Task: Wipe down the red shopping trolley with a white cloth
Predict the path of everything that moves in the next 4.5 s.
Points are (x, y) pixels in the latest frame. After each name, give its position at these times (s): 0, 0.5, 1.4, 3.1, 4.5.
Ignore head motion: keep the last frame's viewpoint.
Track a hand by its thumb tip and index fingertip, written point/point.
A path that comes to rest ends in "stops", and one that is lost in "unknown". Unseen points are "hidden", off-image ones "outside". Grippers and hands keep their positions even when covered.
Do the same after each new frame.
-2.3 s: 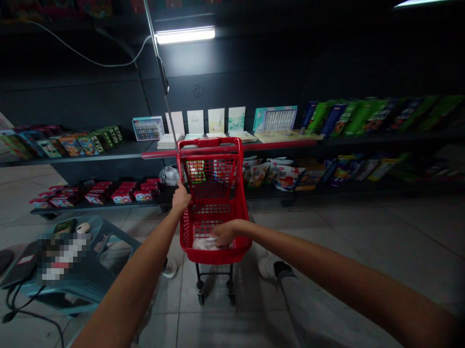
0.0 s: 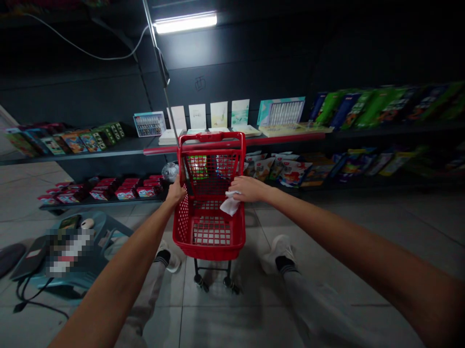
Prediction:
red shopping trolley: (211, 205) (205, 204) (205, 210) (230, 191) (234, 189)
white cloth: (231, 203) (228, 186) (228, 197) (211, 202) (200, 219)
left hand: (184, 189)/(181, 175) (181, 188)/(180, 175) (174, 203)/(168, 197) (209, 209)/(203, 221) (204, 199)/(194, 216)
right hand: (232, 196)/(233, 196) (229, 175)/(234, 178) (232, 182)/(235, 186) (206, 209)/(211, 209) (196, 228)/(190, 223)

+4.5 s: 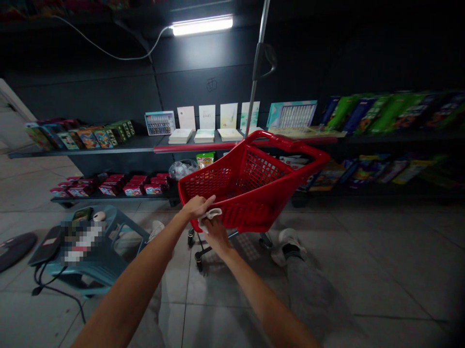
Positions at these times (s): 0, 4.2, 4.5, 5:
white cloth: (210, 217) (261, 220) (225, 186) (251, 186)
left hand: (216, 197)/(204, 213) (218, 202)/(206, 215) (217, 203)/(207, 214) (204, 199)/(192, 210)
right hand: (205, 226)/(200, 220) (252, 210)/(252, 204) (236, 195)/(231, 188) (263, 189)/(257, 183)

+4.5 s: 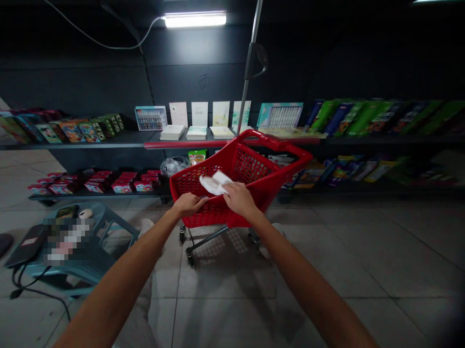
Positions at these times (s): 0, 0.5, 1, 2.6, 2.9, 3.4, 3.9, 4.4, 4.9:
red shopping trolley: (232, 186) (228, 189) (227, 189) (211, 190) stops
white cloth: (216, 183) (241, 183) (258, 174) (218, 184) (222, 180) (254, 160) (241, 173) (217, 199) (235, 179)
left hand: (208, 199)/(198, 210) (196, 195)/(183, 207) (185, 190)/(177, 200) unknown
right hand: (226, 191)/(222, 185) (252, 186)/(246, 180) (279, 176)/(271, 170) (229, 177)/(225, 174) (231, 173)/(226, 170) (268, 153)/(258, 150) unknown

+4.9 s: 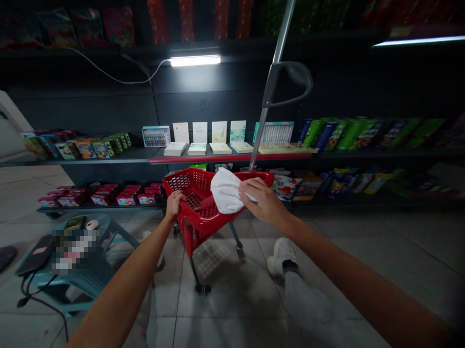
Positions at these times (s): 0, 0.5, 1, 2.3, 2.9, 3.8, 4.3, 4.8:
white cloth: (227, 190) (244, 179) (237, 185) (275, 175) (246, 133) (219, 143) (194, 183) (187, 184)
right hand: (241, 195)/(236, 197) (253, 177)/(251, 181) (245, 184)/(245, 190) (301, 183)/(299, 178) (251, 143)/(262, 132) (231, 141)/(225, 136) (195, 189)/(191, 184) (194, 196)/(189, 193)

